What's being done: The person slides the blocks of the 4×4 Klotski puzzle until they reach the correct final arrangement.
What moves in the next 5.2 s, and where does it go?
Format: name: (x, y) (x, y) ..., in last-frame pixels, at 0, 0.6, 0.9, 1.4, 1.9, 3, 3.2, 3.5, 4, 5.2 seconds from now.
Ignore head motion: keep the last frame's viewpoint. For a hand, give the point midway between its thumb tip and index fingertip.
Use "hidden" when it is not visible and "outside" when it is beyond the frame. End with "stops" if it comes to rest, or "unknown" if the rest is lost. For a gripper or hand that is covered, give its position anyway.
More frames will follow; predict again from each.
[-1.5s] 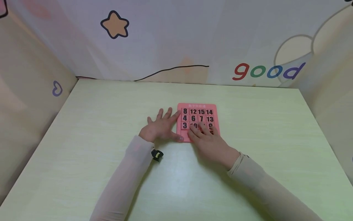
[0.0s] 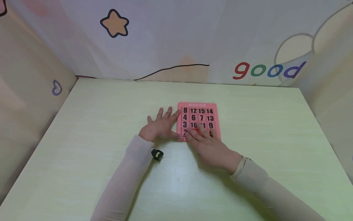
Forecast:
pink number 1 tile: hidden (203, 133) (202, 133) (194, 133) stops
pink number 5 tile: (212, 133) (212, 133) (212, 133) hidden hidden (210, 133) (207, 133) (203, 133) stops
pink number 9 tile: (211, 126) (211, 126) (211, 126) (211, 126) (211, 126) (211, 126) (211, 126) (211, 126) (211, 125) (212, 133)
right hand: (192, 140) (206, 142) (205, 141) (197, 142) (201, 140) (209, 141) (207, 142) (202, 143) (209, 138) (213, 140)

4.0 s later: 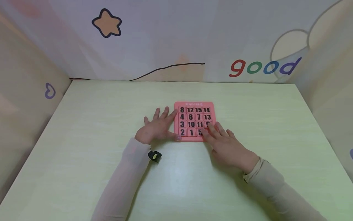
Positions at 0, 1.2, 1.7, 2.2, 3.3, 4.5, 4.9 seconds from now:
pink number 9 tile: (208, 125) (210, 132) stops
pink number 13 tile: (207, 117) (207, 117) (207, 117) (208, 121) (209, 125) hidden hidden
right hand: (207, 138) (210, 139) (208, 131) (203, 128) stops

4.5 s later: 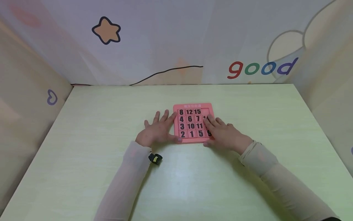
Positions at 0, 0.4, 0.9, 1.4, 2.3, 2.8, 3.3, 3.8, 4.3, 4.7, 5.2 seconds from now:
pink number 15 tile: (197, 112) (197, 112) (198, 112) (199, 112) (200, 113) (206, 114) stops
pink number 12 tile: (189, 112) (189, 112) (189, 112) (189, 112) (189, 112) (189, 112) (190, 115) (191, 114) (198, 114) stops
right hand: (203, 130) (202, 128) (196, 122) (198, 121) (197, 119) (201, 119) (192, 118) (186, 120) (191, 121) (182, 122) (182, 123)

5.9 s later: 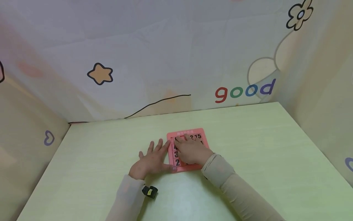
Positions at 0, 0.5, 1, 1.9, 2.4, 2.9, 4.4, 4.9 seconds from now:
pink number 3 tile: (176, 154) (176, 154) (176, 154) (176, 155) (175, 152) (175, 147) stops
pink number 1 tile: (187, 161) (187, 161) hidden hidden hidden hidden (185, 160) (177, 162)
pink number 4 tile: (175, 147) (175, 147) (175, 146) (173, 140) stops
right hand: (178, 144) (181, 145) (175, 151) (178, 156) (179, 157) (178, 157) (180, 165) (177, 163)

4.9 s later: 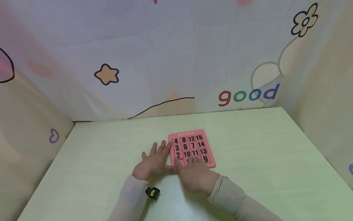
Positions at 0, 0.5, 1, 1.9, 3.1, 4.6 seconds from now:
pink number 9 tile: (206, 159) (206, 159) (206, 159) (205, 158) (197, 160) (197, 160)
right hand: (180, 164) (172, 164) (181, 164) (184, 168) (178, 168) (199, 152)

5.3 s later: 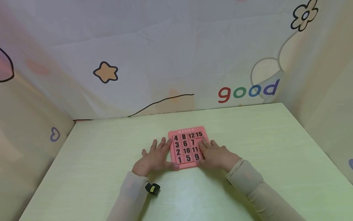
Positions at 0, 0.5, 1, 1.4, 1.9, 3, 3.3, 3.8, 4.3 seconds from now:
pink number 12 tile: (191, 136) (191, 136) (191, 136) (191, 136) (192, 135) (197, 134) stops
pink number 8 tile: (184, 137) (184, 137) (184, 137) (184, 137) (184, 137) (184, 136) (185, 136) (192, 135) (191, 135)
right hand: (198, 149) (199, 150) (195, 143) (198, 149) (194, 141) (188, 139) (187, 140) (193, 138) (177, 142)

